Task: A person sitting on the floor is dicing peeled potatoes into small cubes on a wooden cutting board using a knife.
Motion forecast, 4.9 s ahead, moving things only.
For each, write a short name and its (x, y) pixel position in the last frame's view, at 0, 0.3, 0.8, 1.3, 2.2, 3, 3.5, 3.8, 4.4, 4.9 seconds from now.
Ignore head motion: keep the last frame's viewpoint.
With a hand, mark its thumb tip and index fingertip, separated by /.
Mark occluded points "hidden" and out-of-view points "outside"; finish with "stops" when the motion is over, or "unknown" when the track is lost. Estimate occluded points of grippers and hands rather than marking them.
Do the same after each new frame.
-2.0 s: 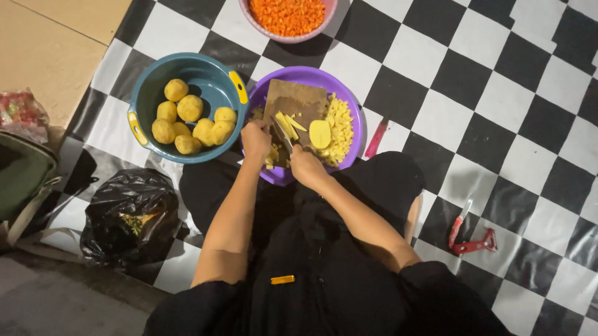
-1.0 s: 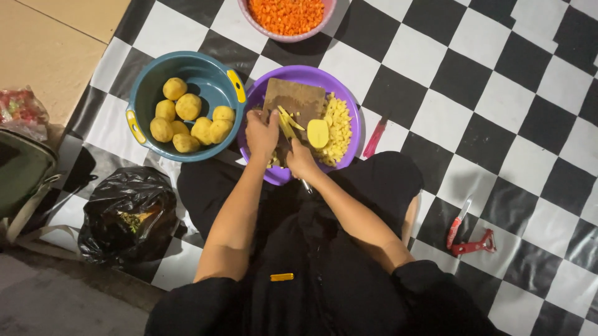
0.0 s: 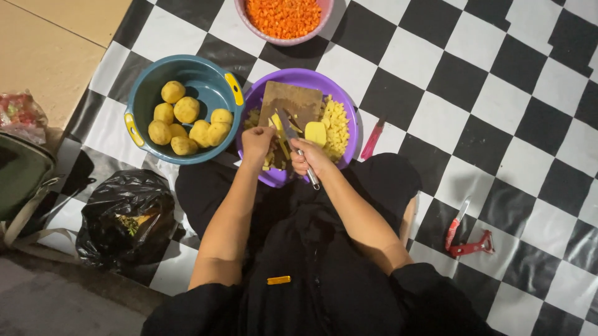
steel kitchen knife: (295, 143) (310, 150) (311, 153) (310, 153) (314, 163) (320, 136) (314, 134) (315, 135) (315, 133) (309, 132)
bunch of potato strips: (281, 129) (282, 130) (280, 126) (279, 124) (289, 122) (282, 124) (288, 121) (290, 116) (288, 120) (289, 122)
left hand: (273, 129)/(274, 132) (275, 132)/(271, 138) (289, 151)/(278, 151) (285, 120)/(255, 118) (286, 136)/(287, 99) (258, 132)/(257, 111) (294, 141)/(275, 101) (292, 126)/(277, 108) (287, 132)/(274, 112) (289, 135)/(276, 113)
right hand: (293, 138)/(298, 147) (309, 142)/(319, 164) (309, 157)/(308, 161) (309, 161)/(312, 165) (316, 171)/(319, 180) (325, 146)/(328, 146) (321, 151)/(325, 148) (325, 150)/(325, 148) (321, 147)/(324, 149) (316, 147)/(319, 147)

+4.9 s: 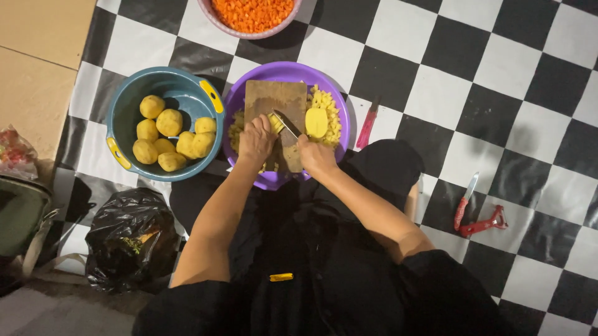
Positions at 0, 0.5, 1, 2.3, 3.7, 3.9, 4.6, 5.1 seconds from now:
steel kitchen knife: (293, 133) (298, 138) (283, 130) (282, 132) (290, 143) (283, 138) (279, 139) (284, 142)
right hand: (303, 147)/(306, 146) (313, 155)/(312, 154) (297, 144)/(296, 142) (296, 146)/(296, 145) (304, 160)/(308, 161) (293, 153)/(299, 153) (288, 152)/(291, 153) (295, 159)/(298, 157)

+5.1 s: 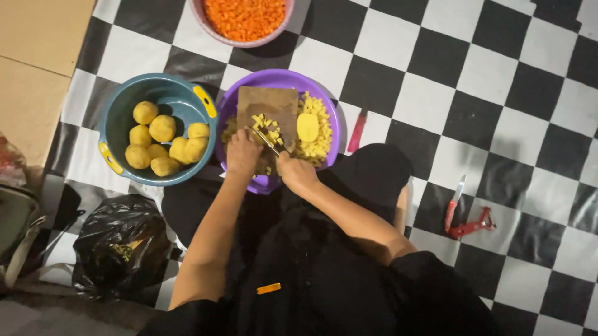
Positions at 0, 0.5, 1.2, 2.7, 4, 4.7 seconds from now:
steel kitchen knife: (273, 147) (268, 145) (269, 150) (264, 148) (275, 159) (268, 154)
left hand: (263, 148)/(246, 128) (253, 144)/(246, 136) (255, 144)/(244, 133) (248, 146)/(241, 136) (244, 139)/(244, 141) (248, 139)/(249, 143)
right hand: (284, 164)/(287, 162) (277, 156)/(278, 156) (283, 165)/(283, 164) (275, 164)/(275, 164) (288, 172)/(289, 170) (282, 168)/(281, 167)

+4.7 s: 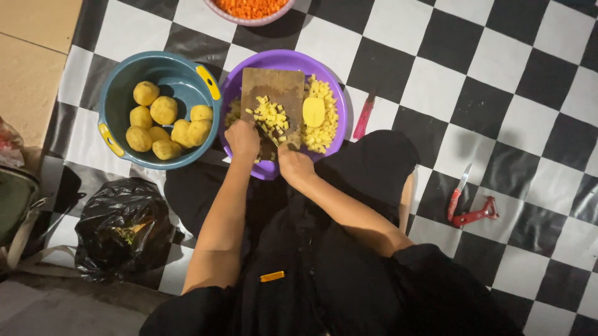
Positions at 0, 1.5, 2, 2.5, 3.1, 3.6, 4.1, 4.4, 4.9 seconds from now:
steel kitchen knife: (273, 142) (289, 140) (301, 127) (272, 143) (261, 139) (294, 132) (281, 108) (279, 111) (271, 111)
bunch of potato strips: (269, 118) (269, 116) (271, 123) (258, 132) (244, 137) hidden hidden hidden hidden
peeled potato half: (313, 111) (313, 111) (313, 111) (313, 111) (300, 100) (261, 105) stops
left hand: (253, 126)/(253, 130) (283, 152)/(293, 140) (254, 142)/(247, 124) (248, 136)/(240, 123) (297, 105)/(295, 109) (257, 110)/(243, 92) (257, 112)/(261, 90) (259, 114)/(259, 87) (257, 110)/(257, 92)
right hand: (286, 157)/(285, 156) (302, 155)/(304, 152) (307, 144)/(312, 142) (288, 164)/(291, 158) (277, 170)/(284, 159) (298, 150)/(299, 140) (296, 137)/(283, 112) (295, 144)/(284, 117) (285, 139)/(274, 112)

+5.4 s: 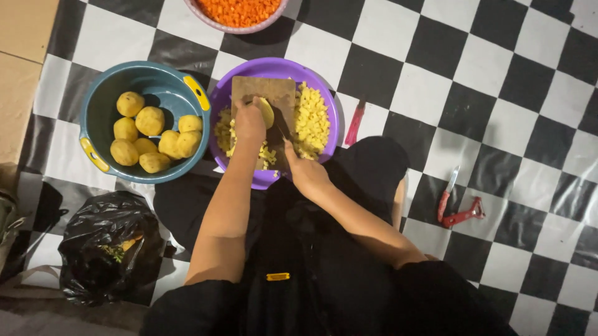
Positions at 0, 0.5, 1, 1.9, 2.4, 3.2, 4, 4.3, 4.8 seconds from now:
steel kitchen knife: (285, 138) (273, 119) (291, 141) (281, 134) (269, 120) (264, 122) (263, 121) (276, 136) (292, 139)
left hand: (254, 114)/(254, 94) (255, 117)/(254, 98) (252, 117)/(255, 98) (252, 116)/(252, 99) (250, 113)/(251, 100) (250, 107)/(252, 98) (251, 108)/(250, 98) (247, 112)/(244, 97) (276, 109)/(246, 104)
right hand: (300, 169)/(291, 143) (282, 144)/(275, 124) (308, 172)/(298, 150) (300, 165)/(292, 143) (278, 145)/(271, 123) (274, 147)/(268, 123) (273, 146)/(267, 122) (298, 167)/(286, 142) (310, 174)/(302, 152)

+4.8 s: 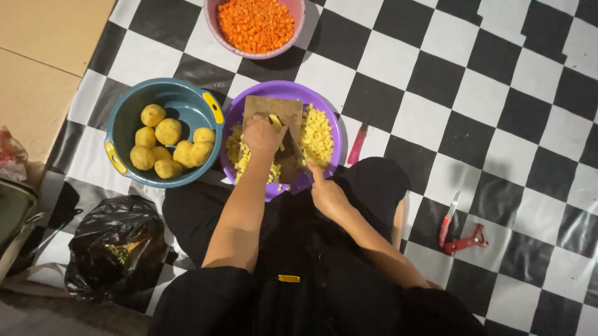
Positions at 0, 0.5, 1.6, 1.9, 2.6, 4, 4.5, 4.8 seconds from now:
steel kitchen knife: (301, 154) (309, 156) (309, 154) (306, 123) (295, 136) (285, 134) stops
left hand: (287, 128)/(259, 123) (285, 138)/(263, 116) (280, 140)/(261, 126) (281, 134)/(267, 120) (278, 141)/(264, 119) stops
right hand: (317, 187)/(310, 167) (321, 186)/(314, 164) (319, 179)/(313, 156) (318, 147)/(308, 126) (307, 166)/(299, 142) (301, 165)/(291, 138) stops

